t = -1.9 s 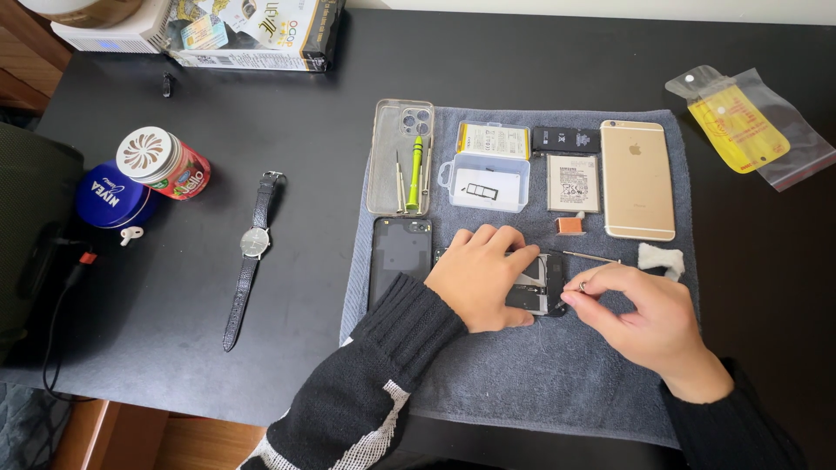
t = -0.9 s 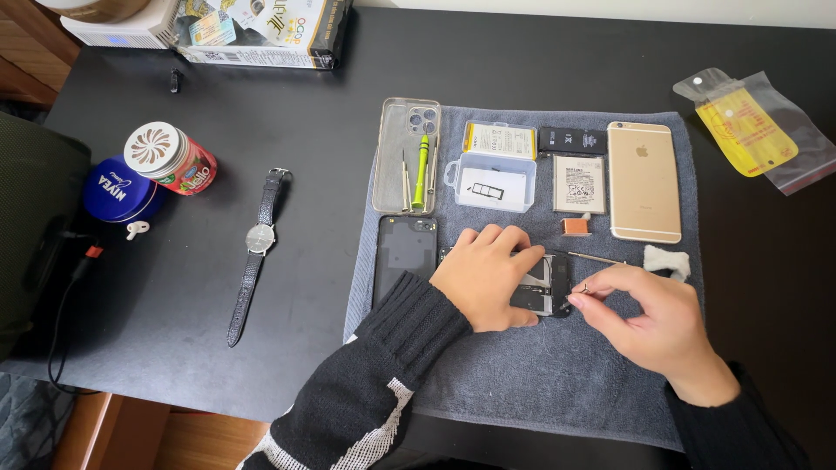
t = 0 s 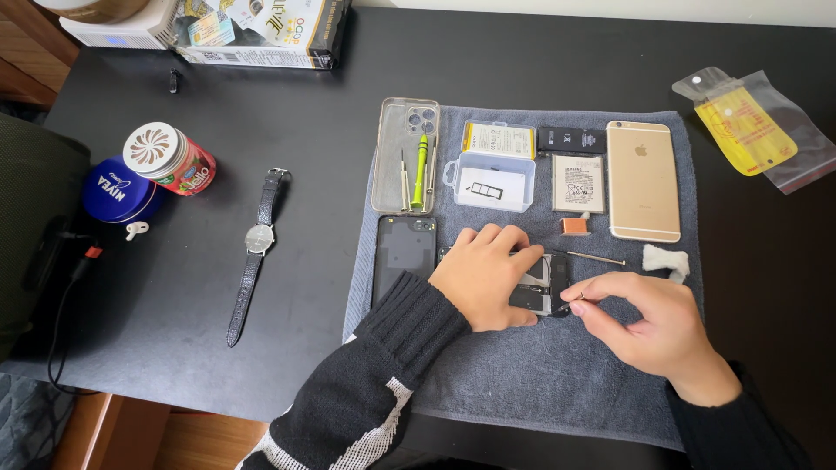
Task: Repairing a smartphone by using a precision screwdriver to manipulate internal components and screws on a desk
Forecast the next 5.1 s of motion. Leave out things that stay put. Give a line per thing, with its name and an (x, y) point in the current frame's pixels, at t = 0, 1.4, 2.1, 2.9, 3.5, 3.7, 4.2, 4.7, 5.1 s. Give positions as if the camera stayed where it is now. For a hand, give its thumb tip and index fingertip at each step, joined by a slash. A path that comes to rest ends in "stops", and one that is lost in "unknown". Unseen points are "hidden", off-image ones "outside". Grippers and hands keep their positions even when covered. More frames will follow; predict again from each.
silver precision screwdriver: (572, 300) (592, 260) (611, 242) (540, 165) (542, 169) (544, 172) (588, 233) (588, 250) (598, 245)
left hand: (532, 323)/(537, 254) (502, 243)/(500, 243) (478, 204)/(479, 194) (522, 323)/(522, 255) (524, 319)/(515, 260) (528, 322)/(515, 263) (534, 271)/(519, 246) (540, 272)/(537, 270) (522, 252)/(522, 249)
right hand: (573, 302)/(579, 298) (596, 276)/(609, 263) (625, 248)/(627, 232) (549, 164)/(541, 162) (556, 169)/(548, 164) (560, 169)/(556, 161) (608, 229)/(609, 213) (615, 244)/(613, 231) (624, 238)/(623, 227)

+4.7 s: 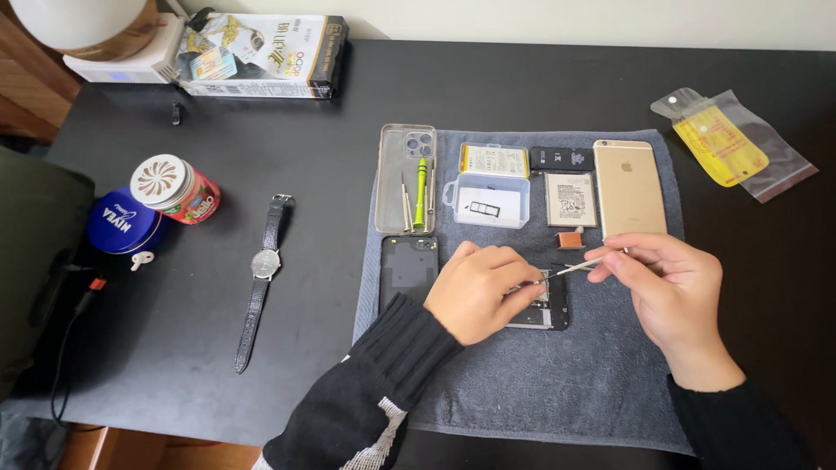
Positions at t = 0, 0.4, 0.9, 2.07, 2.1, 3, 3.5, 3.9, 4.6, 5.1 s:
silver precision screwdriver: (584, 264) (593, 259) (602, 256) (583, 273) (583, 273) (579, 277) (580, 275) (583, 272) stops
left hand: (541, 287)/(537, 285) (522, 269)/(522, 265) (493, 254)/(493, 258) (531, 294)/(522, 275) (532, 296)/(522, 275) (527, 285)/(520, 286) (529, 286)/(520, 287) (531, 285)/(522, 287) (534, 288)/(531, 287) (536, 285)/(531, 288)
right hand: (608, 257)/(606, 245) (616, 251)/(615, 240) (625, 249)/(625, 234) (601, 274)/(591, 267) (600, 274)/(591, 266) (596, 278)/(591, 269) (595, 278)/(590, 269) (601, 274)/(596, 267) (608, 271)/(606, 265) (614, 269)/(613, 262)

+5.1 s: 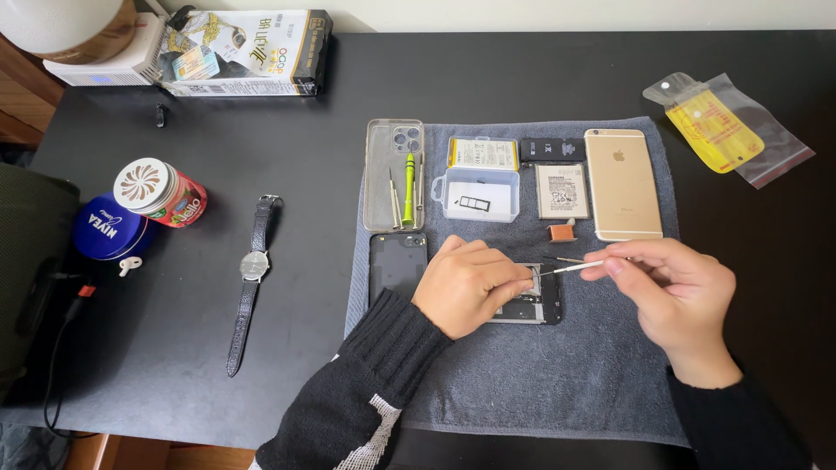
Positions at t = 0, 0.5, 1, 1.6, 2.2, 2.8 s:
silver precision screwdriver: (581, 266) (579, 268) (581, 268) (580, 268) (578, 269) (588, 248)
left hand: (528, 281)/(524, 283) (529, 285)/(526, 282) (528, 281)/(522, 282) (528, 283)/(522, 285) (527, 282)/(523, 283) (535, 314)/(526, 268)
right hand: (607, 262)/(606, 255) (599, 267)/(599, 259) (602, 263)/(601, 261) (602, 263)/(601, 261) (594, 267)/(596, 258) (610, 241)/(618, 227)

